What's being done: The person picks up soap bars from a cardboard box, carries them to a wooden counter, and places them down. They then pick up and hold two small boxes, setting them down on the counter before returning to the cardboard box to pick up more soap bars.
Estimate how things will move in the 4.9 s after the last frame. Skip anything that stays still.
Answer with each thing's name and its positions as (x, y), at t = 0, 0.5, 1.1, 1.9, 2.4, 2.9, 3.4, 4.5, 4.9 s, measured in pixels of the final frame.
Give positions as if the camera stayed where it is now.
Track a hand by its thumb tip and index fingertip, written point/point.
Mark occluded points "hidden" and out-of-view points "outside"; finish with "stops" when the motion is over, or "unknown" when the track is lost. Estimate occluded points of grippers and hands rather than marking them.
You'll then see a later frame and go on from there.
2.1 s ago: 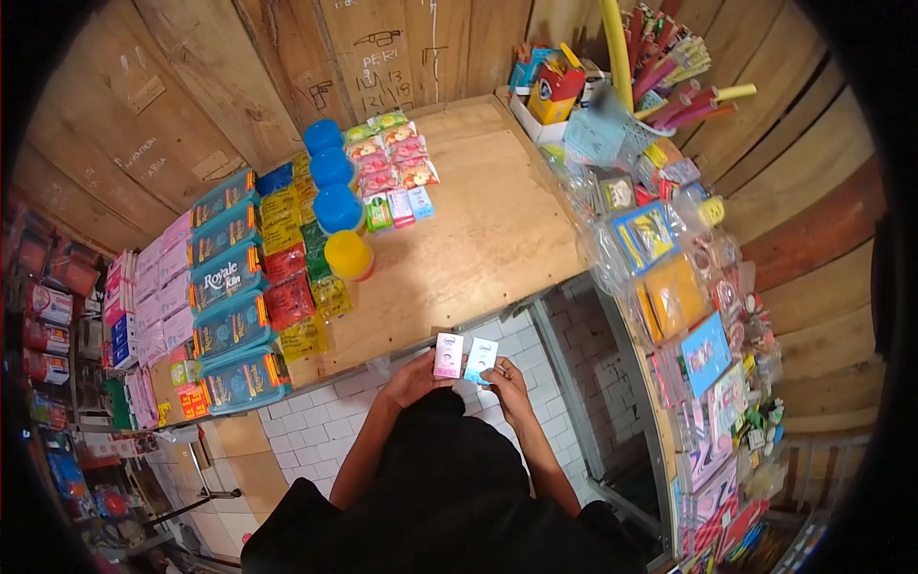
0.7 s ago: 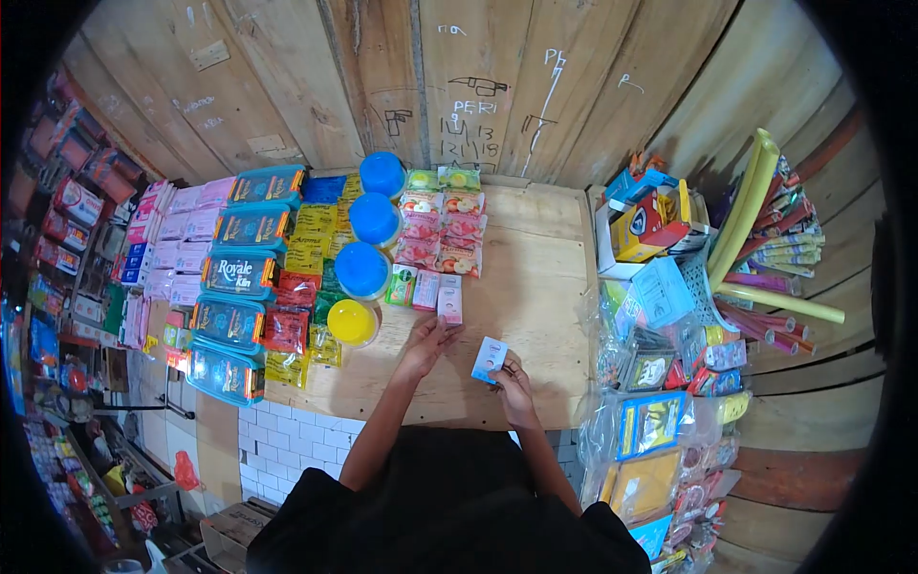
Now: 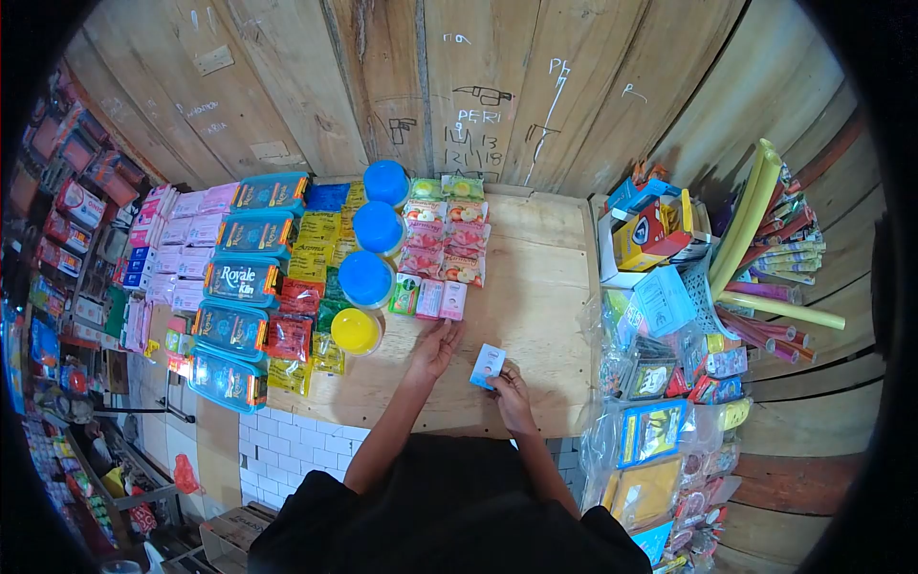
blue and white soap box: (488, 366) (484, 311) (475, 304) stops
left hand: (447, 321)/(451, 315) (443, 327)/(448, 320) (440, 329)/(445, 321) (442, 329)/(446, 320) (440, 329)/(446, 320) (435, 330)/(440, 320) (433, 329)/(440, 319) (444, 384)/(445, 385) (444, 387)/(444, 386)
right hand: (491, 377)/(492, 366) (486, 324)/(495, 311) (479, 314)/(486, 305) (476, 315)/(487, 305) (454, 320)/(472, 292) (450, 319)/(464, 290) (451, 320)/(467, 288) (449, 389)/(460, 397) (448, 384)/(460, 395)

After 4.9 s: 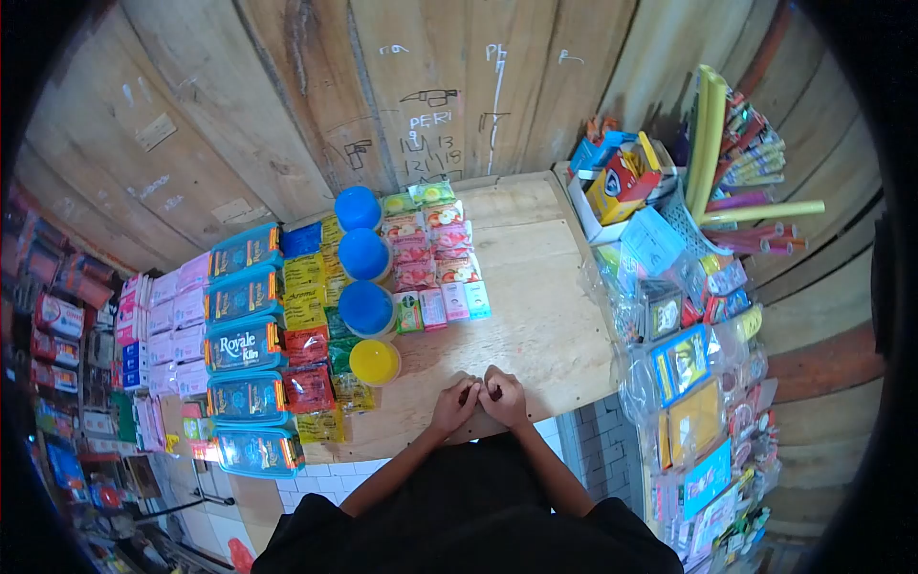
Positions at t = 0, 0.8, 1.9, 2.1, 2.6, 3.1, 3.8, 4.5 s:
left hand: (478, 387)/(476, 386) (486, 392)/(474, 403) (492, 462)/(479, 456) (477, 487)/(472, 477) (426, 526)/(428, 519) (421, 528)/(428, 517) outside outside
right hand: (480, 383)/(496, 389) (496, 434)/(506, 447) (432, 519)/(433, 521) (410, 530)/(409, 529) (366, 551)/(362, 548) (336, 548)/(330, 543) outside outside

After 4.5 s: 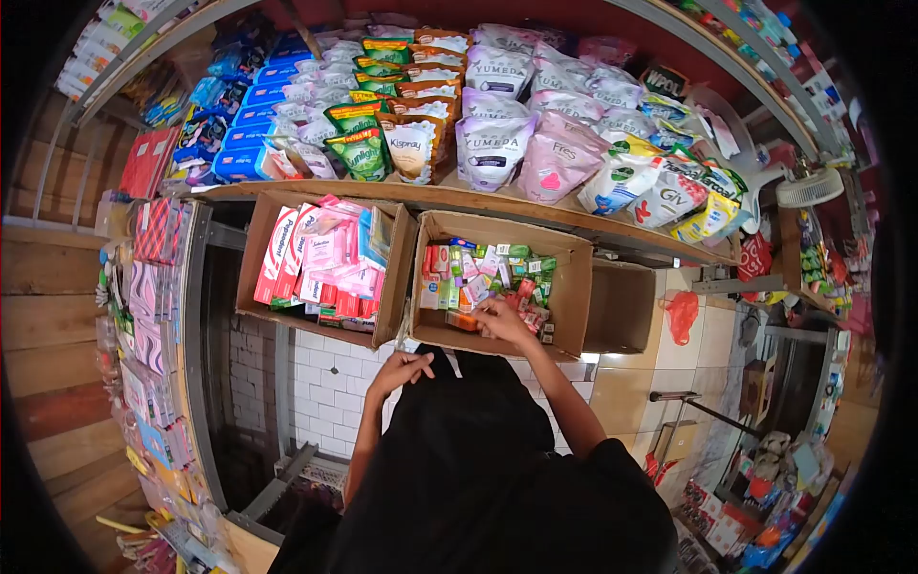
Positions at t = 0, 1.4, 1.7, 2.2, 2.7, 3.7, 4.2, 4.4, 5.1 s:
blue and white soap box: hidden hidden (487, 300) (453, 293) (444, 286) stops
left hand: (430, 355)/(430, 375) (428, 306)/(436, 301) (437, 309)/(441, 304) (451, 298)/(446, 289) (441, 294)/(437, 277) stops
right hand: (473, 315)/(474, 316) (485, 310)/(487, 297) (495, 308)/(496, 288) (465, 300)/(463, 294) (445, 297)/(444, 292) (444, 294)/(446, 292) (448, 292)/(453, 289) unknown

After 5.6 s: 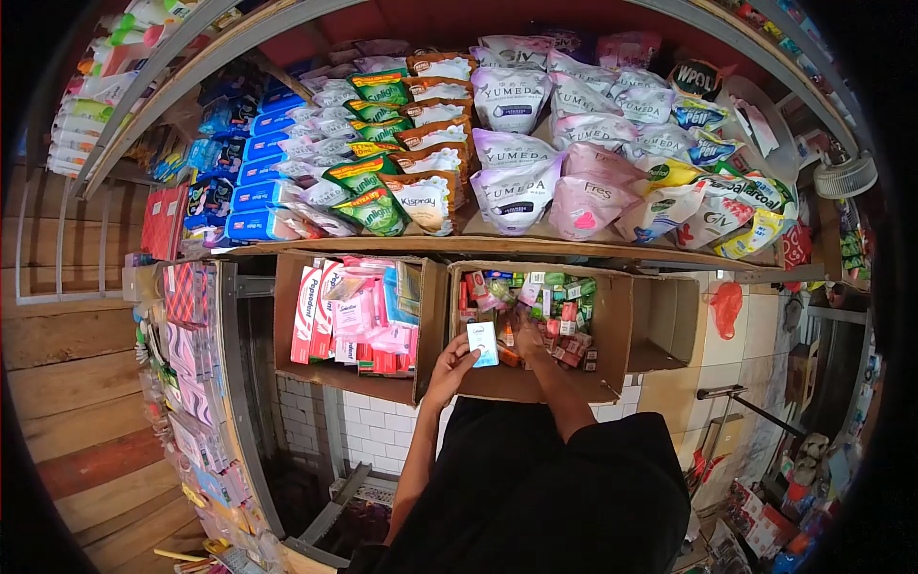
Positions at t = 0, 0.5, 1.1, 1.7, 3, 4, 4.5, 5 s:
blue and white soap box: (481, 344) (482, 344) (484, 346) (472, 359) (442, 433) (381, 554) (352, 569) outside
pink and white soap box: hidden hidden (515, 327) (509, 355) (467, 416) (375, 543) (336, 558) outside
right hand: (515, 328)/(510, 312) (515, 330)/(509, 322) (516, 337)/(519, 319) (514, 360)/(519, 347) (471, 421)/(461, 402) (379, 544)/(370, 534) (339, 558)/(335, 552) outside

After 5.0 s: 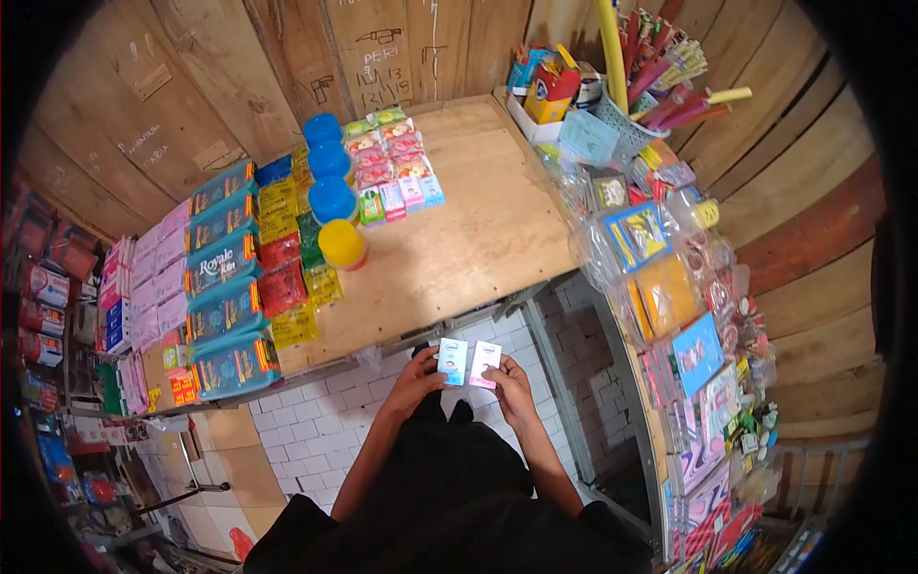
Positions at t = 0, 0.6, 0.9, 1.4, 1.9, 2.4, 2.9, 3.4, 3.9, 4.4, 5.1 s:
blue and white soap box: (452, 362) (412, 263) (411, 252) (405, 252) (403, 249) (401, 255) (385, 244) (377, 239) stops
pink and white soap box: (485, 364) (450, 257) (444, 216) (435, 186) stops
left hand: (445, 377)/(445, 348) (406, 271)/(403, 248) (408, 257)/(400, 237) (406, 255)/(391, 238) (403, 251)/(390, 235) (397, 258)/(386, 244) (385, 263)/(378, 261) (381, 257)/(375, 257) (382, 262)/(375, 259) (401, 305)/(408, 309) (433, 373)/(428, 371)
right hand: (486, 373)/(487, 358) (451, 258)/(450, 244) (445, 216)/(448, 205) (436, 188)/(439, 175) (435, 188)/(439, 175) (402, 237)/(403, 239) (384, 235)/(388, 230) (377, 230)/(384, 226) (380, 229)/(388, 227) (403, 284)/(406, 284) (441, 363)/(455, 376)

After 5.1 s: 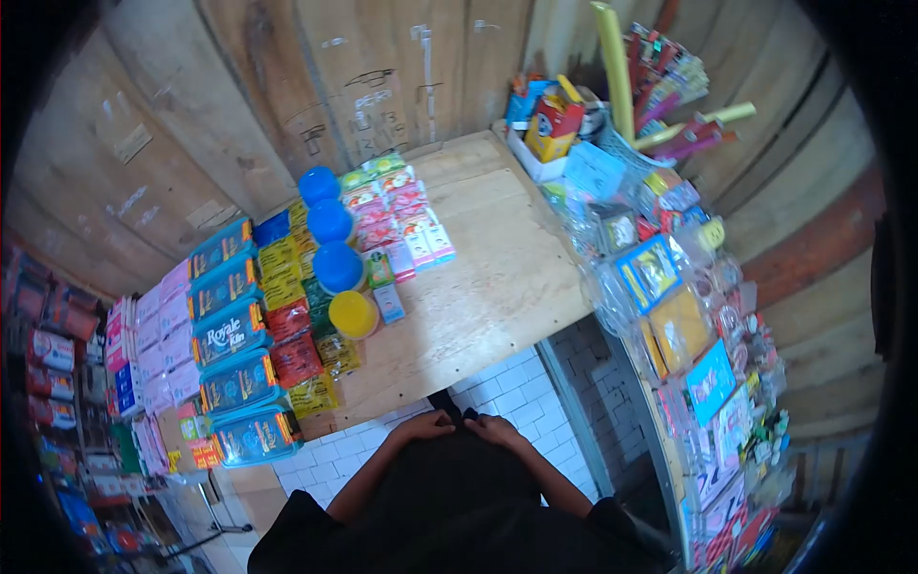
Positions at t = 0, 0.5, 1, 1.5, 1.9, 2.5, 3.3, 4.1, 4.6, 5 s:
left hand: (456, 431)/(450, 426) (478, 452)/(468, 453) (442, 472)/(430, 470) (424, 463)/(413, 448) (406, 503)/(400, 488) (441, 537)/(437, 523) outside outside outside outside
right hand: (463, 421)/(477, 428) (486, 455)/(487, 464) (452, 483)/(451, 489) (411, 528)/(410, 527) (373, 556)/(373, 553) (370, 565)/(368, 563) outside outside outside outside

